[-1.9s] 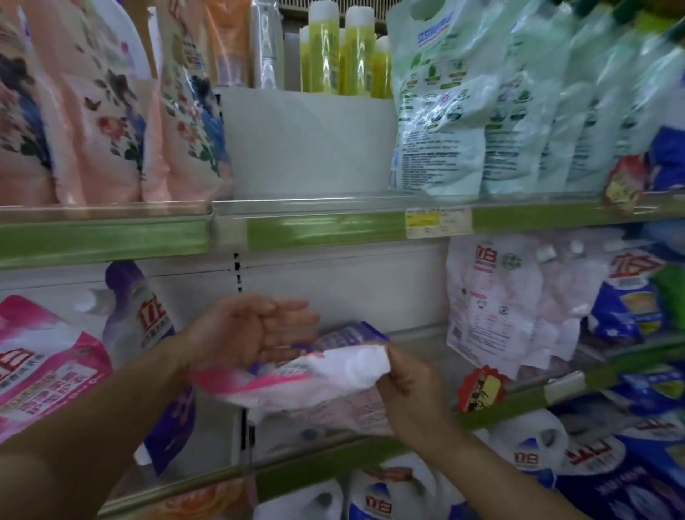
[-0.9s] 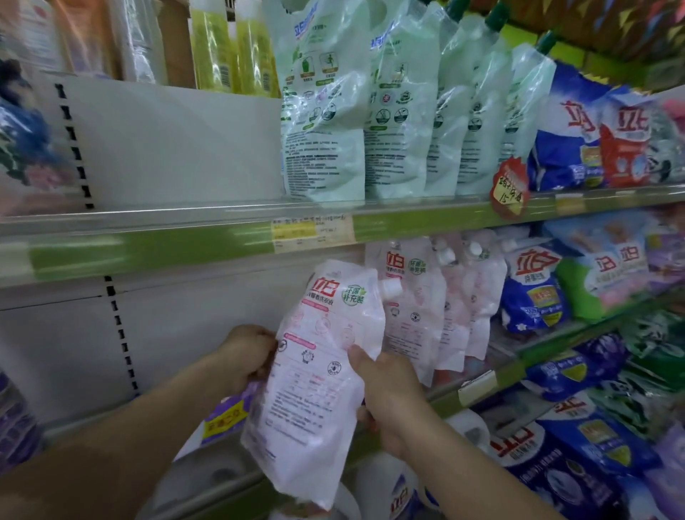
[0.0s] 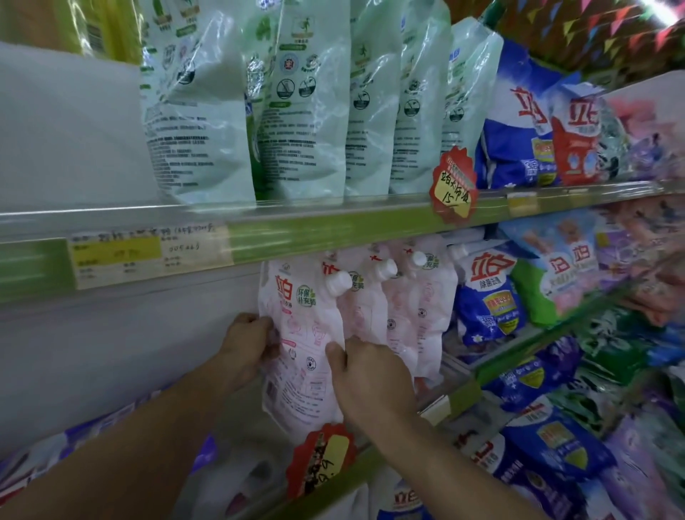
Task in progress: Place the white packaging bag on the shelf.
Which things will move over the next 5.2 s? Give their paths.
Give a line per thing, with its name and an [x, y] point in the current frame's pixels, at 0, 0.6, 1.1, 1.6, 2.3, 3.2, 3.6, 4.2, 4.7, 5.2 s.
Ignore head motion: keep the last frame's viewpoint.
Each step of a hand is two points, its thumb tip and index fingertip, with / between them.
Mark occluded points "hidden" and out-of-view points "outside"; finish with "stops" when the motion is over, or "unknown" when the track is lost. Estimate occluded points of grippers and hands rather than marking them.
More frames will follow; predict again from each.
purple and white detergent pouch: [91, 442] [91, 442] [76, 478] [38, 442] [120, 430] outside outside outside outside outside
left hand: [269, 331]/[271, 323] [246, 308]/[251, 296] outside outside [52, 386]/[54, 398] outside outside outside unknown
right hand: [330, 336]/[340, 366] [315, 329]/[343, 300] outside/[45, 484] [62, 438]/[80, 447] [73, 499]/outside outside outside outside outside unknown

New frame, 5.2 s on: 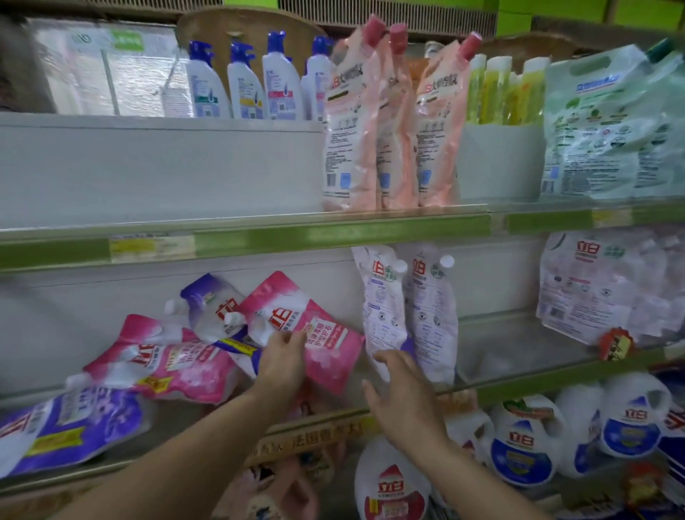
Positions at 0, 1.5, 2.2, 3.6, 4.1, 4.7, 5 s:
pink and white detergent pouch: [302, 327] [355, 324] [360, 338] [557, 297] [563, 299] [565, 294] [565, 294]
left hand: [302, 332]/[305, 339] [308, 279]/[311, 276] [324, 284]/[324, 290] [519, 254]/[528, 258] [527, 266]/[537, 264] [516, 298]/[508, 293] [414, 333]/[420, 336]
right hand: [361, 375]/[370, 348] [350, 329]/[358, 341] [385, 327]/[382, 352] [597, 288]/[591, 301] [602, 298]/[601, 307] [607, 334]/[617, 322] [515, 352]/[526, 338]

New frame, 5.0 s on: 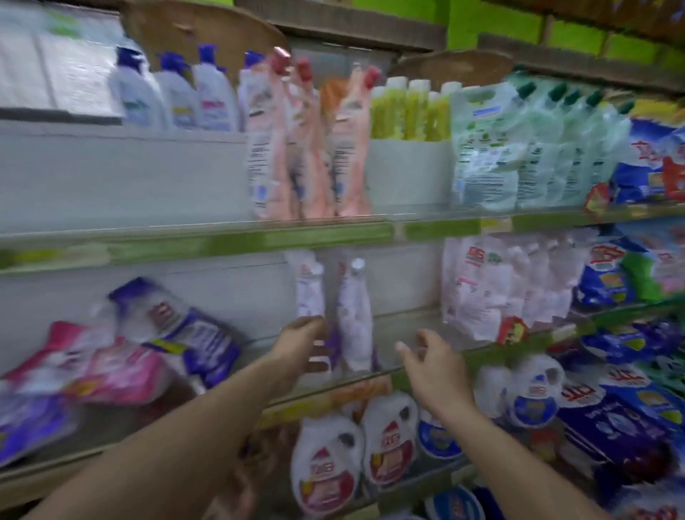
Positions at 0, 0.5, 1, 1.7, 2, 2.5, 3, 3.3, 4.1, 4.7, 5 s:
purple and white detergent pouch: [177, 332] [177, 332] [181, 327] [236, 329] [258, 326] [272, 327] [269, 319] stops
pink and white detergent pouch: [91, 367] [91, 367] [91, 367] [91, 367] [91, 367] [91, 367] [91, 367] [91, 367] [97, 359] [84, 324] [146, 343]
left hand: [325, 326]/[329, 328] [83, 350]/[92, 350] [128, 314]/[136, 316] [233, 291]/[239, 299] [244, 282]/[247, 289] [253, 278]/[259, 286] [244, 268]/[245, 269] [162, 279]/[165, 281] [27, 363]/[16, 380] [52, 300]/[42, 306] [92, 295]/[100, 295]
right hand: [400, 338]/[415, 327] [186, 353]/[206, 343] [149, 350]/[163, 336] [213, 326]/[237, 320] [265, 307]/[272, 321] [268, 308]/[276, 321] [267, 300]/[288, 300] [172, 313]/[190, 296] [67, 393]/[90, 377] [93, 376]/[106, 362] [164, 342]/[167, 365]

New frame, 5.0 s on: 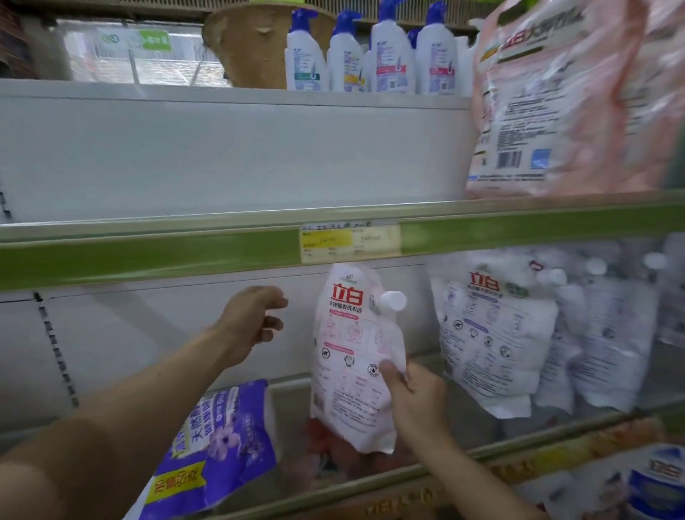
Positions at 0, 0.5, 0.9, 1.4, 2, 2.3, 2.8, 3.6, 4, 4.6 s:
pink and white detergent pouch: [356, 359] [357, 354] [431, 377] outside outside outside outside outside stops
left hand: [282, 295]/[284, 296] [316, 319]/[315, 323] [357, 320]/[354, 325] [680, 375]/[681, 385] outside [678, 264]/[680, 271] [643, 266]/[650, 270] outside [624, 367]/[631, 374] [156, 457]/[168, 454]
right hand: [382, 359]/[391, 391] [395, 356]/[399, 383] [479, 363]/[485, 411] outside outside outside outside outside outside [352, 461]/[368, 414]

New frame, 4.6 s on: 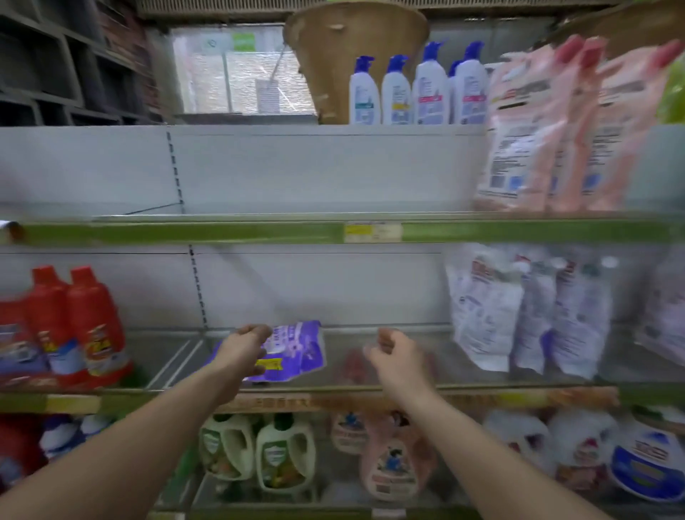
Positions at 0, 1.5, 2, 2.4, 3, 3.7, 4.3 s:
purple and white detergent pouch: [276, 352] [300, 317] [302, 309] [311, 311] [437, 307] [453, 313] [452, 313]
left hand: [269, 332]/[273, 333] [260, 306]/[278, 297] [275, 277]/[276, 285] [285, 285]/[291, 293] [417, 271]/[419, 276] [434, 277]/[436, 283] [417, 283]/[416, 284]
right hand: [364, 346]/[378, 331] [337, 299]/[325, 307] [335, 299]/[331, 311] [336, 317]/[328, 320] [458, 310]/[460, 331] [472, 316]/[472, 332] [477, 327]/[477, 324]

